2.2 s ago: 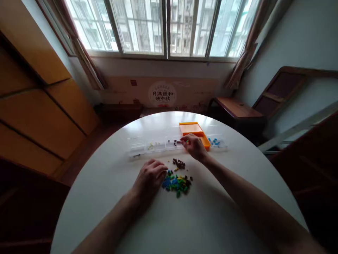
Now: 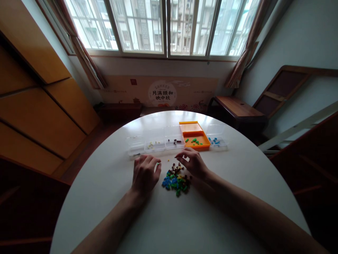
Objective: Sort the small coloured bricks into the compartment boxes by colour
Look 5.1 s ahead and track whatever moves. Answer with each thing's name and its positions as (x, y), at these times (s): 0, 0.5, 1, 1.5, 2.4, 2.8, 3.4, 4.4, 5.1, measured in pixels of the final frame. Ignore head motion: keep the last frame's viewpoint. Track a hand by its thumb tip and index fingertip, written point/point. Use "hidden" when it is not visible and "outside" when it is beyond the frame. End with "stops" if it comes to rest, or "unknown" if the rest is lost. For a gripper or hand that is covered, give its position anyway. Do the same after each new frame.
small brown brick: (175, 157) (176, 139) hidden hidden hidden hidden hidden hidden hidden
small green brick: hidden (158, 166) (162, 166) (167, 166) (194, 140) hidden hidden hidden hidden
small blue brick: hidden hidden hidden hidden hidden hidden (169, 166) (216, 134) hidden
left hand: (159, 163)/(161, 164) (156, 164)/(159, 166) (162, 167)/(164, 167) (166, 167)/(165, 168) (164, 173)/(170, 173) (167, 172)/(169, 173) (169, 166)/(169, 166) (161, 180)/(166, 176) (165, 174)/(166, 175)
right hand: (178, 159)/(176, 159) (179, 139)/(177, 139) (173, 155)/(171, 155) (167, 168)/(165, 169) (196, 141)/(193, 139) (187, 148)/(184, 148) (171, 167)/(171, 169) (216, 132)/(217, 131) (178, 163)/(176, 159)

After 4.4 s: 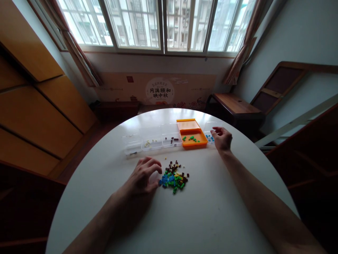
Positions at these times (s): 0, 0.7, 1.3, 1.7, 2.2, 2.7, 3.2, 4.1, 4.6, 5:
small blue brick: hidden (161, 174) (168, 163) (200, 133) (211, 132) hidden hidden hidden hidden hidden
small blue brick: hidden hidden hidden hidden hidden hidden (164, 171) (189, 140) (212, 132) hidden
left hand: (155, 180)/(161, 176) (159, 173)/(160, 174) (162, 169)/(163, 167) (165, 177)/(167, 173) (158, 176)/(165, 174) (163, 176)/(164, 177) (161, 172)/(163, 173) (162, 178)/(165, 178) (160, 183)/(165, 183) (161, 182)/(165, 183)
right hand: (212, 130)/(213, 128) (172, 162)/(171, 158) (169, 165)/(170, 165) (200, 135)/(200, 134) (211, 132)/(211, 130) (188, 143)/(187, 143) (165, 175)/(165, 178) (190, 141)/(188, 140) (213, 132)/(213, 131) (206, 134)/(204, 133)

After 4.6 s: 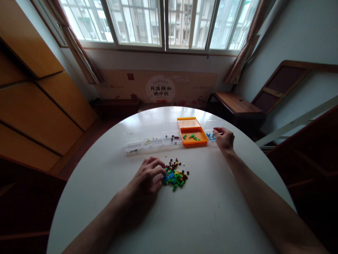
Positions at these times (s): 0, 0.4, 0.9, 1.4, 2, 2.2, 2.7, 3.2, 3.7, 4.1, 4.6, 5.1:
tiny yellow brick: (166, 157) (166, 157) (166, 157) (166, 157) (166, 157) (166, 157) (166, 157) (159, 154) (152, 152) (131, 140) hidden hidden
small blue brick: hidden hidden (164, 167) (167, 166) (214, 131) hidden hidden hidden hidden hidden hidden hidden
left hand: (161, 179)/(166, 179) (162, 177)/(166, 178) (163, 167)/(164, 168) (165, 166)/(165, 167) (159, 161)/(161, 160) (159, 162)/(161, 160) (162, 164)/(166, 154) (161, 163)/(163, 164) (150, 151)/(151, 151) (130, 141)/(130, 141) (150, 150)/(151, 149) (159, 158)/(161, 158)
right hand: (214, 130)/(214, 128) (207, 131)/(205, 130) (176, 158)/(175, 157) (171, 166)/(171, 166) (215, 132)/(215, 131) (215, 132)/(216, 131) (191, 140)/(188, 141) (186, 146)/(184, 148) (182, 153)/(180, 155) (181, 157)/(179, 159) (184, 163)/(180, 163) (180, 163)/(179, 164)

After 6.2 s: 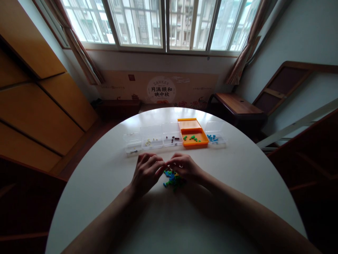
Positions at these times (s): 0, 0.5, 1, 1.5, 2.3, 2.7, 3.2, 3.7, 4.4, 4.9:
small yellow brick: (166, 164) (135, 143) hidden hidden hidden hidden hidden hidden hidden hidden
small yellow brick: hidden hidden hidden hidden (165, 165) (137, 143) (135, 145) (132, 147) stops
left hand: (165, 165)/(165, 166) (134, 144)/(135, 143) (145, 152)/(146, 151) (152, 157)/(153, 157) (161, 165)/(164, 167) (135, 144)/(135, 144) (140, 147)/(140, 147) (158, 161)/(158, 162) stops
right hand: (169, 168)/(165, 167) (176, 162)/(171, 161) (186, 170)/(182, 171) (182, 175)/(176, 178) (171, 164)/(170, 164) (173, 162)/(171, 161) (180, 164)/(177, 163) (184, 175)/(178, 178) (181, 176)/(178, 179) (182, 176)/(180, 180)

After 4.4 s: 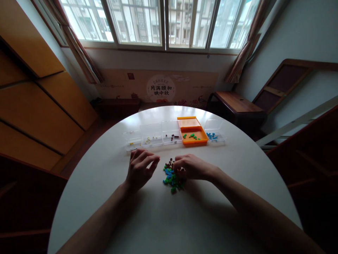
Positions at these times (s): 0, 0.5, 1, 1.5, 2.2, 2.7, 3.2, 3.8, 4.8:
small yellow brick: hidden hidden (168, 165) (144, 145) hidden hidden hidden hidden hidden
small brown brick: hidden hidden hidden hidden hidden hidden hidden (165, 163) (174, 149)
left hand: (158, 159)/(158, 160) (159, 159)/(159, 161) (165, 167)/(168, 166) (144, 146)/(143, 146) (150, 151)/(152, 148) (152, 153)/(155, 151) (159, 158)/(160, 157) (165, 164)/(165, 164) (163, 162)/(164, 162)
right hand: (180, 172)/(177, 175) (181, 172)/(179, 176) (168, 166)/(170, 166) (171, 163)/(170, 160) (179, 161)/(170, 158) (175, 164)/(169, 164) (172, 161)/(170, 161) (165, 162)/(166, 166) (175, 150)/(174, 151)

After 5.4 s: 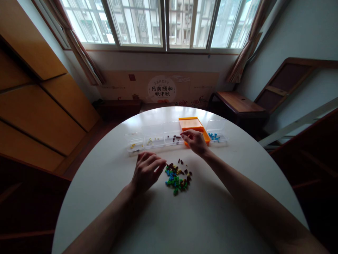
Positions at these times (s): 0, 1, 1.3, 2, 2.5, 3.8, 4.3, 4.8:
thin brown brick: hidden hidden (172, 163) (170, 160) (178, 133) hidden hidden hidden
right hand: (182, 135)/(180, 135) (175, 160)/(173, 160) (173, 163)/(173, 161) (174, 161)/(174, 163) (179, 134)/(178, 133) (177, 140)/(176, 138) (181, 156)/(179, 154) (177, 162)/(174, 161)

